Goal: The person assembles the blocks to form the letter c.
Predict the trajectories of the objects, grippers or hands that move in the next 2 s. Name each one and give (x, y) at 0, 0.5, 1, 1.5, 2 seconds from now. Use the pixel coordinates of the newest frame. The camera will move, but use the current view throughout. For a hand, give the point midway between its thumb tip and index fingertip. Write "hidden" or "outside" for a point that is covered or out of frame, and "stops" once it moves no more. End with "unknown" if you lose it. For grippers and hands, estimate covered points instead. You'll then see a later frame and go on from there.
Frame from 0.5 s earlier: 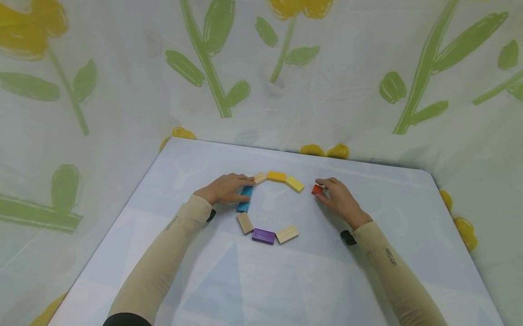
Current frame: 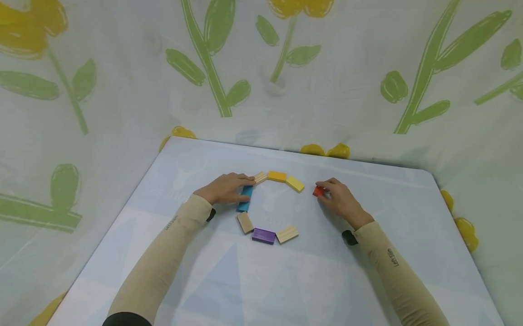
small red block: (318, 191) (320, 193) (320, 187) (312, 197) (302, 214)
right hand: (316, 192) (318, 193) (319, 189) (310, 200) (300, 216)

